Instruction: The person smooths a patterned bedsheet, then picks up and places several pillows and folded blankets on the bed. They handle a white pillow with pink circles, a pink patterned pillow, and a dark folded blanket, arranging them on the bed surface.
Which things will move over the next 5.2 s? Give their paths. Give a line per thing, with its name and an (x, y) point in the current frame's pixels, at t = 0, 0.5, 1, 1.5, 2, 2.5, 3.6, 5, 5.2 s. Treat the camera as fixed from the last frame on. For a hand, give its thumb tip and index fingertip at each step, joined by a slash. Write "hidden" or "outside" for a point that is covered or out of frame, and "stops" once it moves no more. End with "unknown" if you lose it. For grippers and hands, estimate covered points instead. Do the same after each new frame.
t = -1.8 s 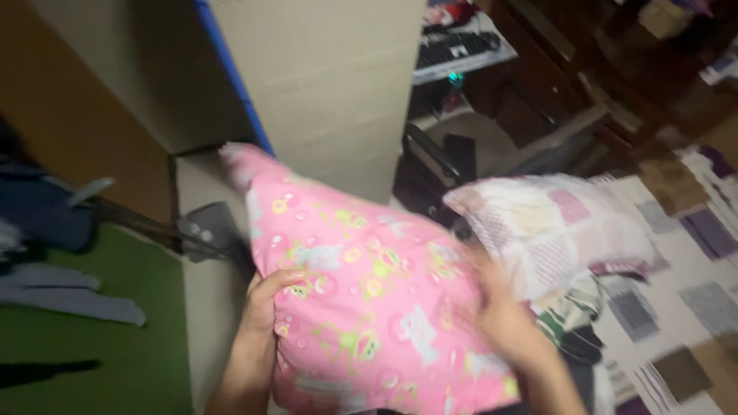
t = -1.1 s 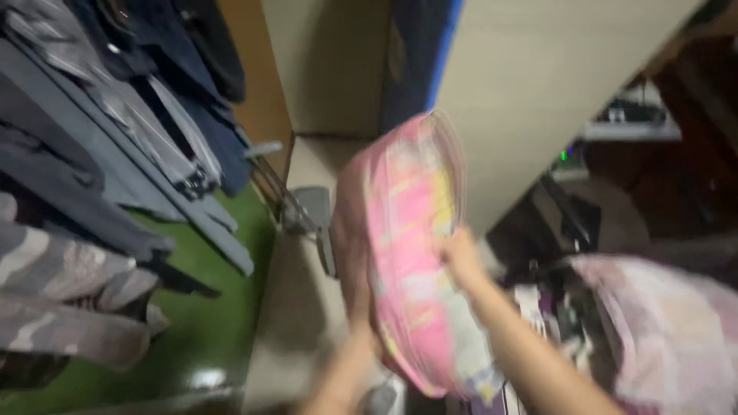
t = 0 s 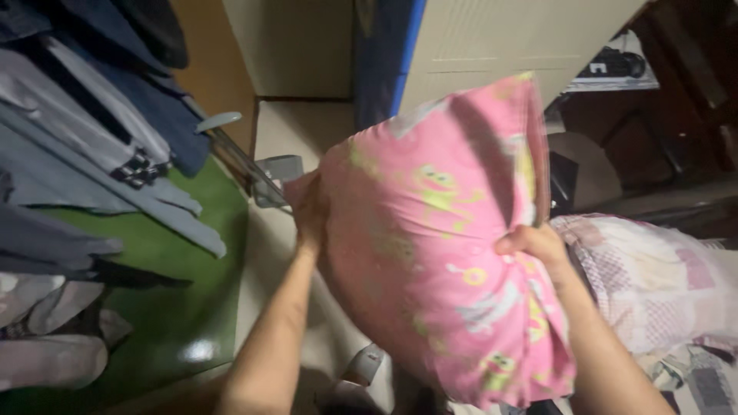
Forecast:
pink frog-print pillow: (432, 242) (416, 274) (365, 241) (376, 234) (405, 244) (367, 236) (314, 211) (373, 232) (381, 213)
left hand: (328, 191)/(312, 172) (277, 245)/(281, 260) (240, 236)/(251, 249) (325, 205)/(314, 178) (360, 195)/(362, 196) (302, 179)/(312, 181) (382, 243)/(384, 194) (343, 217)/(335, 188) (335, 229)/(344, 214)
right hand: (513, 238)/(505, 239) (543, 235)/(540, 238) (514, 216)/(506, 201) (387, 220)/(372, 211) (460, 241)/(440, 211) (464, 248)/(457, 231) (387, 241)/(396, 237) (454, 211)/(459, 180) (391, 237)/(386, 197)

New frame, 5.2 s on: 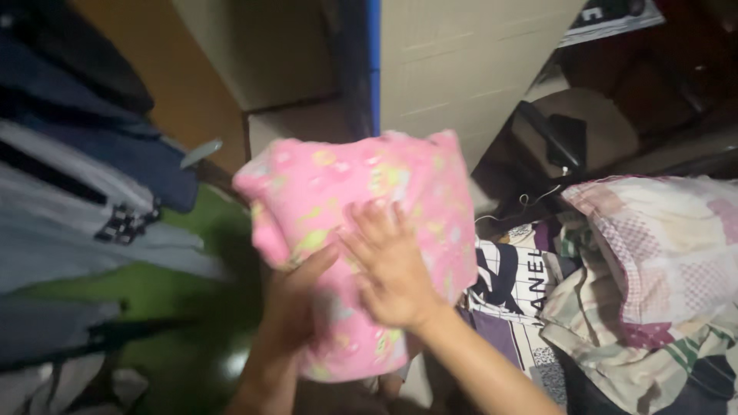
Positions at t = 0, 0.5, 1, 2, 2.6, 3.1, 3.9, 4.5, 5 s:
pink frog-print pillow: (363, 236) (307, 282) (495, 302) outside outside outside outside outside outside
left hand: (317, 263)/(326, 241) (249, 323)/(236, 297) (411, 296)/(404, 219) outside outside outside outside outside outside
right hand: (378, 259)/(365, 219) (424, 300)/(415, 314) (578, 385)/(538, 356) outside outside outside outside outside outside

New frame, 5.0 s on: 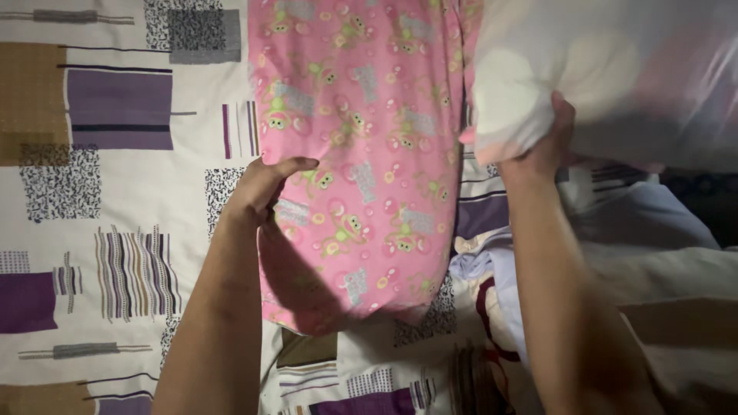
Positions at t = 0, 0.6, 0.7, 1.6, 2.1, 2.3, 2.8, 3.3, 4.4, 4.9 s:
pink frog-print pillow: (357, 150) (495, 92) (485, 114) (578, 229) (581, 221) (596, 216) (589, 183) stops
white pillow with pink circles: (605, 63) outside outside (627, 79) (637, 73) (628, 76) (628, 71) (628, 74) outside outside
left hand: (306, 166)/(291, 171) (416, 67)/(422, 62) (434, 79)/(425, 80) (465, 98)/(442, 87) (454, 24)/(434, 15) outside (511, 35)/outside (593, 50)/outside (518, 137)/(464, 83) (465, 253)/(423, 196)
right hand: (554, 97)/(528, 80) outside (659, 38)/(629, 20) (524, 162)/(512, 146) (535, 160)/(553, 156) (516, 159)/(524, 150) (526, 149)/(548, 145) (494, 143)/(491, 150) (642, 191)/(729, 152) (588, 261)/(641, 216)

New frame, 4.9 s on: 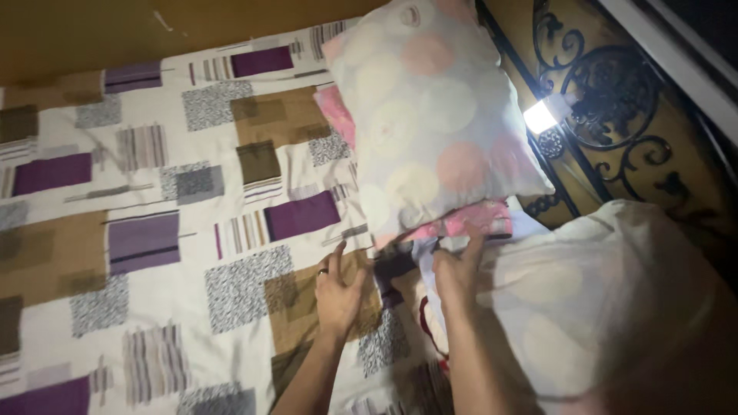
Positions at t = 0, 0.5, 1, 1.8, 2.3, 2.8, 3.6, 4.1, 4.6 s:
left hand: (367, 268)/(340, 243) (298, 378)/(268, 344) outside outside outside outside outside outside outside
right hand: (440, 257)/(464, 226) (423, 340)/(442, 302) (350, 394)/(360, 350) outside outside outside outside outside outside

